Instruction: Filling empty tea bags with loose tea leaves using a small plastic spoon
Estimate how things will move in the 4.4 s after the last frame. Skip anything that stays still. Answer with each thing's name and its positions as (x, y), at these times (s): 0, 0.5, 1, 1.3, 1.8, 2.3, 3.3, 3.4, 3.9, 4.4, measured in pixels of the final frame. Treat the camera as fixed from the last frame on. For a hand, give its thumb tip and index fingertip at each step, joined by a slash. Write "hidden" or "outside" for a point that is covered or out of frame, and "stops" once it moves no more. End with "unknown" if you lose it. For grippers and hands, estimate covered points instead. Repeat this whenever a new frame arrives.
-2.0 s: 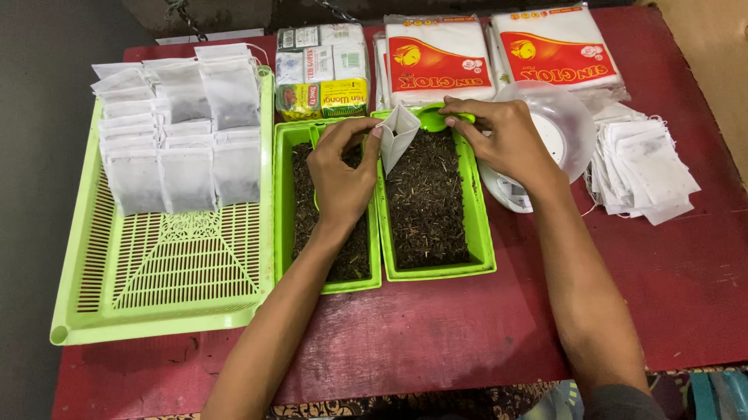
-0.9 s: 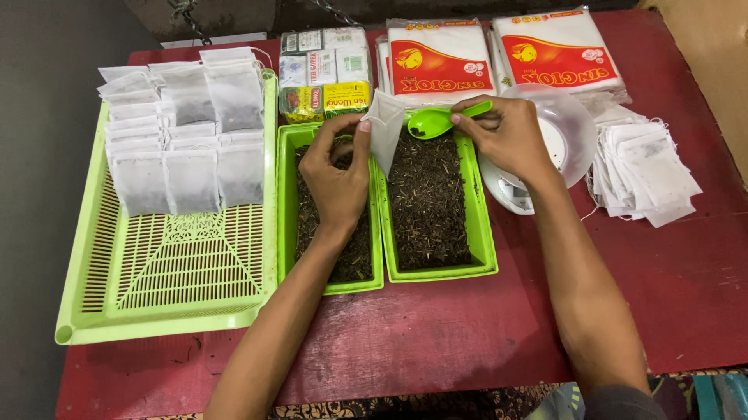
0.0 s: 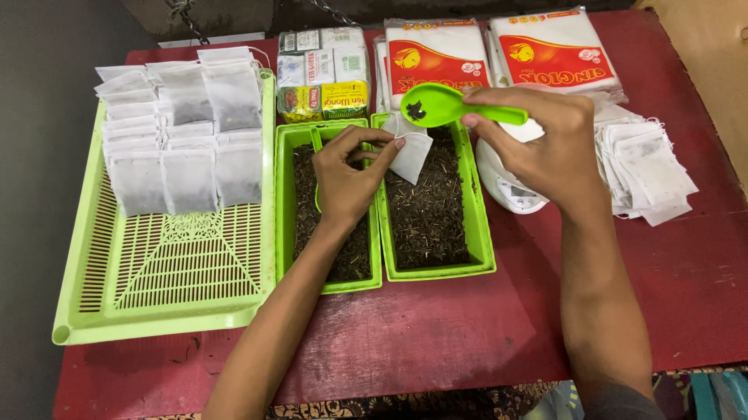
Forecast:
white drawstring tea bag: (408, 148) (408, 150) (399, 142) (407, 155) (421, 127) (423, 141) (426, 141) (429, 141) (430, 184) (416, 146)
green plastic spoon: (460, 108) (431, 122) (464, 155) (451, 190) stops
left hand: (398, 140)/(395, 136) (400, 142)/(395, 136) (385, 136)/(386, 127) (392, 137)/(402, 132) (379, 126)/(399, 116) (418, 174)/(422, 159) (416, 175)/(415, 156) (416, 177)/(416, 160) (414, 187)/(415, 172) (419, 182)/(418, 179)
right hand: (462, 119)/(468, 102) (452, 135)/(454, 111) (466, 139)/(469, 87) (442, 166)/(435, 98) (435, 157)/(416, 135) (427, 177)/(427, 151) (428, 172)/(427, 158) (432, 173)/(429, 163) (431, 186)/(425, 162) (442, 164)/(429, 153)

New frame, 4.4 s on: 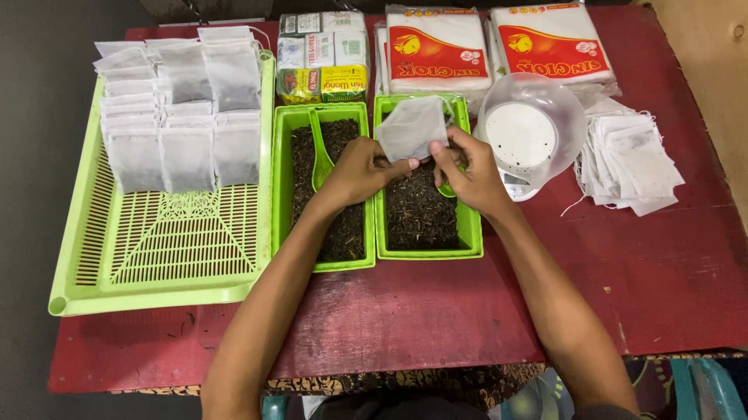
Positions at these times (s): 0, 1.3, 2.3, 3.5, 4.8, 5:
white drawstring tea bag: (413, 129) (416, 126) (422, 139) (434, 120) (427, 142) (429, 156)
left hand: (414, 164)/(413, 162) (409, 150)/(414, 139) (408, 163)/(402, 151) (410, 160)/(414, 142) stops
right hand: (438, 148)/(424, 137) (426, 153)/(425, 132) (428, 165)/(421, 139) (438, 151)/(430, 123) (430, 157)/(428, 131) (424, 163)/(438, 155)

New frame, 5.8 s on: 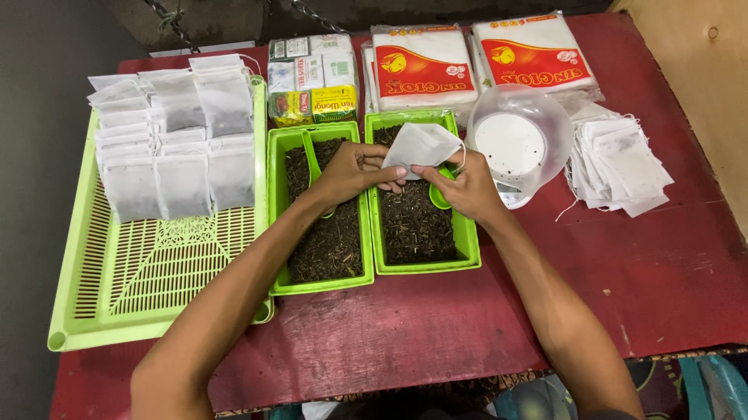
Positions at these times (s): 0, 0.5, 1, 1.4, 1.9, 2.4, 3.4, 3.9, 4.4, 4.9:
white drawstring tea bag: (420, 149) (414, 150) (402, 156) (393, 154) (397, 149) (400, 147) (408, 138) (402, 133) (411, 123) (411, 126)
left hand: (405, 175)/(407, 166) (404, 178)/(404, 162) (409, 186)/(407, 170) (404, 181)/(397, 156) (399, 171)/(394, 149) (392, 168)/(386, 161) (400, 171)/(400, 154) (399, 176)/(399, 154) (399, 167)/(402, 156) (398, 165)/(401, 162)
right hand: (420, 171)/(414, 156) (419, 168)/(411, 152) (410, 172)/(401, 154) (411, 176)/(404, 163) (411, 173)/(402, 152) (416, 168)/(411, 152) (425, 152)/(415, 142) (415, 168)/(409, 157) (416, 160)/(410, 151) (424, 152)/(411, 147)

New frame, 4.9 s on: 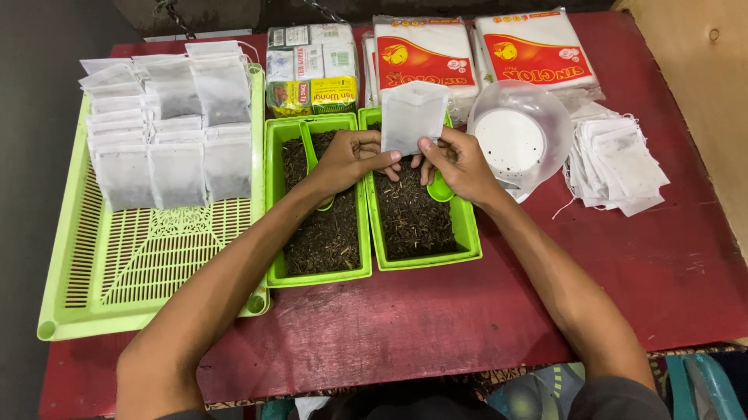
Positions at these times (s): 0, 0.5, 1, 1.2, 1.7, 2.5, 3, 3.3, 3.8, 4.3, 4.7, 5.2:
white drawstring tea bag: (413, 118) (405, 111) (406, 111) (406, 111) (415, 129) (413, 152) (407, 150) (414, 130) (424, 136) (413, 149) (399, 138) (404, 149)
left hand: (399, 157)/(402, 154) (397, 149)/(403, 150) (399, 150)/(402, 150) (398, 150)/(402, 149) (400, 161)/(397, 147) (395, 155)/(397, 142) (389, 156)/(400, 133) (400, 155)/(398, 141) (396, 148)/(387, 141) (402, 161)/(395, 153) (393, 146)/(400, 141) (394, 153)/(391, 129)
right hand: (425, 144)/(411, 140) (418, 150)/(412, 134) (416, 152)/(411, 134) (416, 153)/(410, 135) (423, 144)/(414, 139) (419, 161)/(414, 145) (418, 163)/(409, 143) (421, 151)/(412, 136) (413, 158)/(412, 147) (406, 172)/(406, 147) (417, 153)/(415, 122) (418, 156)/(415, 140)

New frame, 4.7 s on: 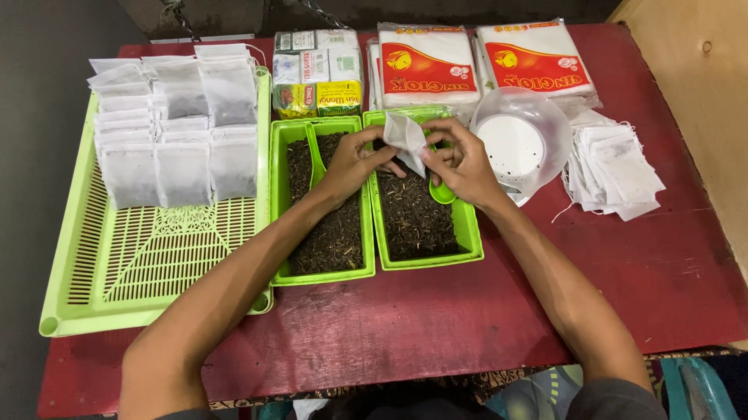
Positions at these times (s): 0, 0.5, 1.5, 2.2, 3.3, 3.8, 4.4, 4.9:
white drawstring tea bag: (404, 140) (409, 151) (396, 139) (379, 122) (392, 135) (408, 136) stops
left hand: (398, 147)/(406, 143) (400, 155)/(398, 130) (379, 123)/(376, 117) (358, 105)/(353, 112) (384, 130)/(381, 118) (404, 157)/(377, 91) (401, 171)/(400, 149) (401, 166)/(400, 148)
right hand: (422, 155)/(420, 125) (422, 158)/(420, 143) (421, 159)/(419, 156) (413, 172)/(412, 165) (417, 165)/(416, 147) (422, 157)/(421, 146) (423, 151)/(422, 143) (419, 160)/(420, 144)

